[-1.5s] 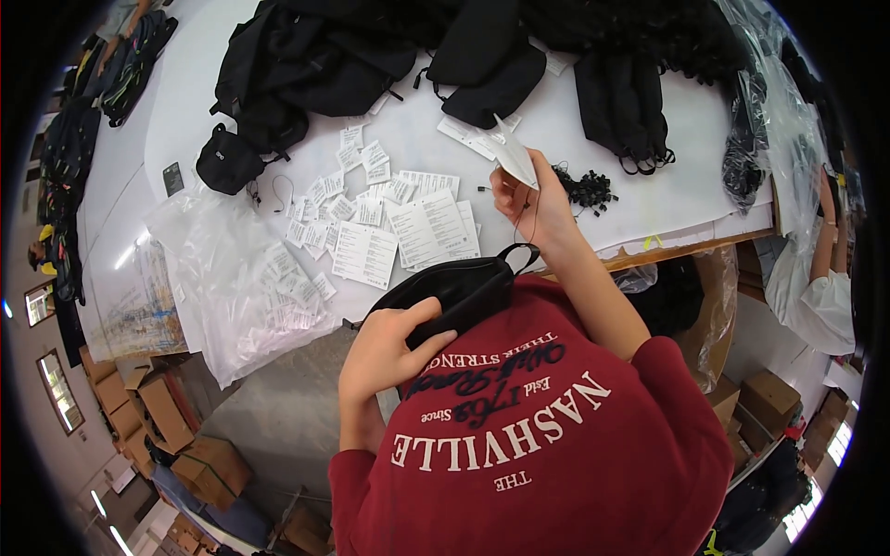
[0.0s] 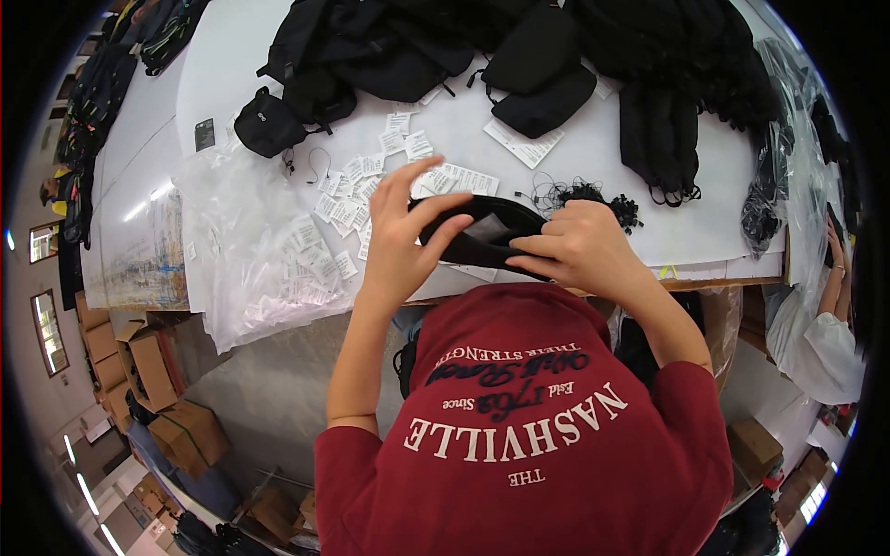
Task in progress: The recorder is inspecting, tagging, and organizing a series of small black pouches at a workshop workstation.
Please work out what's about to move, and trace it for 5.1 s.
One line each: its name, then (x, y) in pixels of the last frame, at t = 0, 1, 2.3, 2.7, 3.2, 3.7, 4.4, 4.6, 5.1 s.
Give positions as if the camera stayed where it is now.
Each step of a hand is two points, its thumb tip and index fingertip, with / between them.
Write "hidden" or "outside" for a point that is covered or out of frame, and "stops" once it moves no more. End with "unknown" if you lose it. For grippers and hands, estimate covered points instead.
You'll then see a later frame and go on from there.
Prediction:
black zip pouch: (480, 234) (439, 195) (427, 190) (475, 195) (482, 219) (665, 116) (703, 146) stops
white leaflet with black tag card: (462, 229) (462, 229) (462, 229) (462, 229) (462, 229) (462, 229) (441, 223) (433, 215) (436, 226)
left hand: (453, 216)/(438, 188) (449, 202)/(427, 175) (391, 159)/(423, 156) (415, 202)/(402, 179) (414, 230)/(403, 198) (407, 219)/(401, 192) (441, 231)/(405, 216) (434, 224)/(413, 218) (435, 229)/(425, 212)
right hand: (518, 264)/(524, 248) (524, 212)/(522, 229) (498, 266)/(502, 245) (516, 237)/(494, 179) (545, 234)/(539, 201) (681, 169)/(693, 150) (708, 188)/(709, 169) (629, 178)/(633, 169) (580, 178)/(584, 175)

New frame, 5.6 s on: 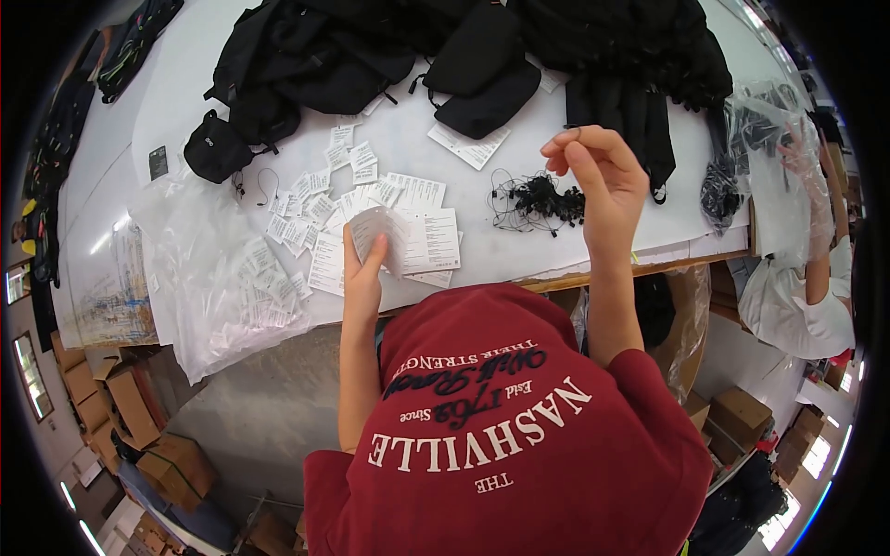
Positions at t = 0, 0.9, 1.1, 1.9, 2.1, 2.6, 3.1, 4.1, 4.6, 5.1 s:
white leaflet with black tag card: (378, 236) (458, 209) (412, 209) (405, 225) (419, 232) (417, 236) (416, 234) (430, 273) (449, 215) (458, 213)
black tag string: (559, 136) (497, 207) (485, 207) (473, 217) (454, 184) (438, 241) (449, 222) (441, 247) hidden hidden
left hand: (383, 236)/(362, 215) (478, 220)/(482, 203) (444, 211)/(445, 198) (435, 230)/(440, 211) (434, 237)/(438, 217) (432, 240)/(437, 226) (432, 231)/(422, 219) (435, 245)/(435, 247) (312, 67)/(288, 102) (301, 49)/(284, 59)
right hand: (561, 150)/(553, 139) (519, 199)/(508, 199) (545, 176)/(531, 176) (518, 184)/(504, 184) (497, 200)/(488, 180) (449, 249)/(447, 242) (458, 224)/(459, 226) (447, 250)/(450, 244) (471, 215)/(472, 223) unknown

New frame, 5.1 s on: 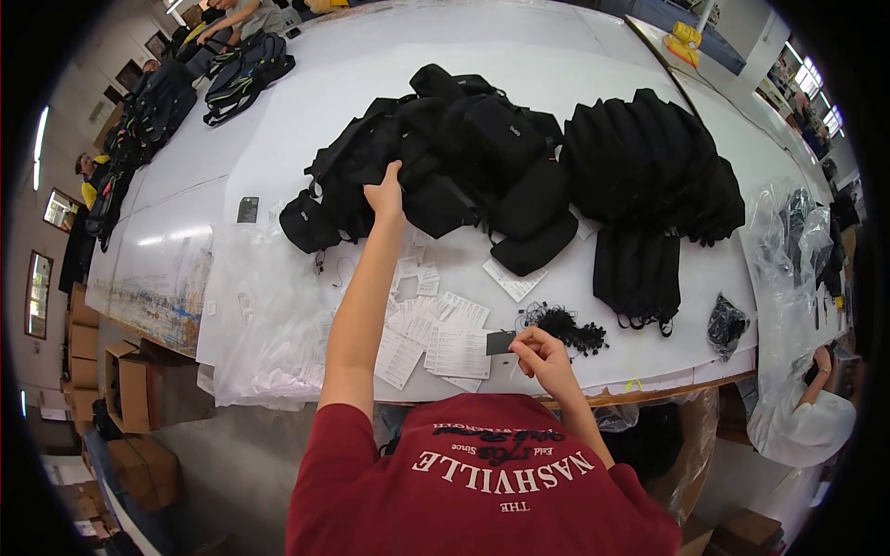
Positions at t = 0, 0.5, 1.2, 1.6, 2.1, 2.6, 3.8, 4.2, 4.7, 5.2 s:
white leaflet with black tag card: (496, 332) (503, 331) (517, 330) (496, 332) (487, 349) (484, 345) (480, 344) hidden hidden hidden
black zip pouch: hidden (450, 276) (454, 292) (444, 299) (450, 300) (450, 298) (450, 303) (449, 304) (466, 316) (478, 339)
black zip pouch: hidden (406, 232) (418, 256) stops
black zip pouch: (439, 204) (491, 232) (502, 244) stops
left hand: (398, 164)/(381, 167) (399, 260)/(398, 243) (472, 353)/(487, 343) (457, 360)/(457, 347) (460, 361)/(461, 351) (449, 349)/(447, 344) (472, 362)/(468, 360) (471, 364)/(468, 361) (499, 409)/(499, 402) (460, 357)/(472, 344)

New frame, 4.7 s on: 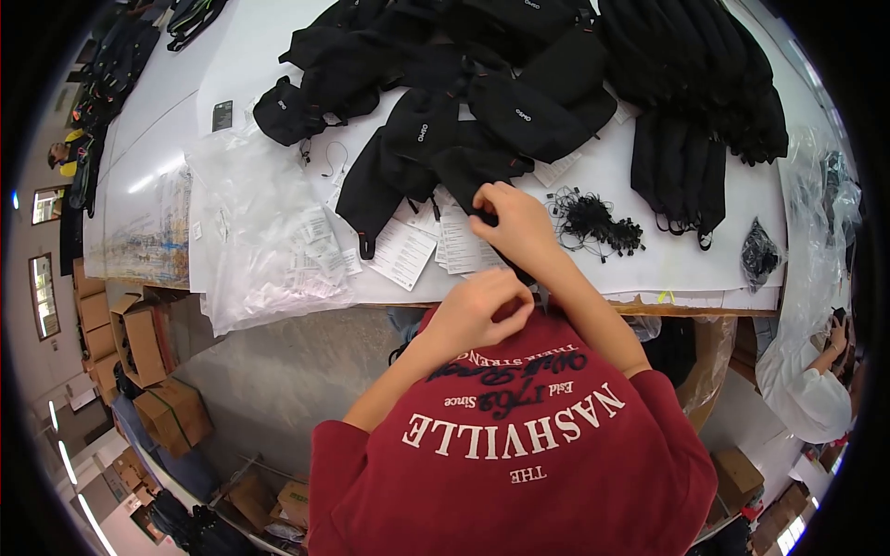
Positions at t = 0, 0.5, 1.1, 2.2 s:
black zip pouch: (480, 202) (498, 231) (489, 233) (466, 263)
left hand: (523, 315)/(523, 307) (476, 252)/(490, 237) (475, 257)/(486, 239) (469, 315)/(458, 298)
right hand: (473, 218)/(483, 205) (523, 227)/(521, 219) (513, 234)/(516, 228) (536, 288)/(525, 245)

